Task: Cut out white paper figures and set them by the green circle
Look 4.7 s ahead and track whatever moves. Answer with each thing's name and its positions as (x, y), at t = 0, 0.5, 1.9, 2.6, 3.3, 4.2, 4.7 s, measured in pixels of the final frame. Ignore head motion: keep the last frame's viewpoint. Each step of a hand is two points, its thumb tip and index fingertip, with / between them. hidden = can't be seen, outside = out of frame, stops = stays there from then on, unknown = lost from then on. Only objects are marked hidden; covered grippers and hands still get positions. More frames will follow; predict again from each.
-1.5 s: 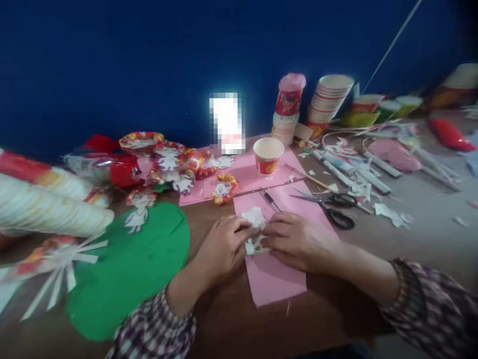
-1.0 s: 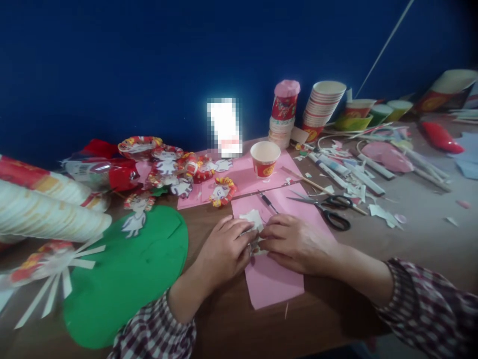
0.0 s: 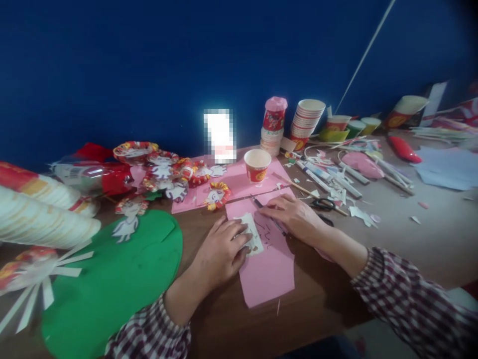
black and clear pen: (268, 214) (272, 219) (267, 195) (263, 200) stops
right hand: (275, 215)/(260, 211) (273, 215)/(267, 216) (260, 204)/(260, 201) (255, 205)/(254, 209) stops

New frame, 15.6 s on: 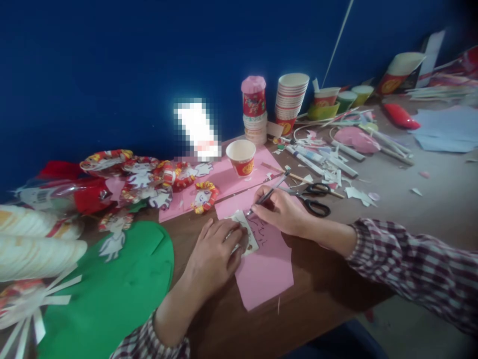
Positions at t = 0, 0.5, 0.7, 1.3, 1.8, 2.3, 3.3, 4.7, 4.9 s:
black and clear pen: (267, 195) (264, 201) stops
right hand: (254, 207)/(257, 208) (254, 214)/(255, 214) (253, 215)/(255, 215) (253, 215)/(255, 215) (253, 216)/(255, 215) (253, 217)/(255, 216) (254, 219)/(256, 218) (256, 224)/(258, 220) (256, 224)/(258, 220)

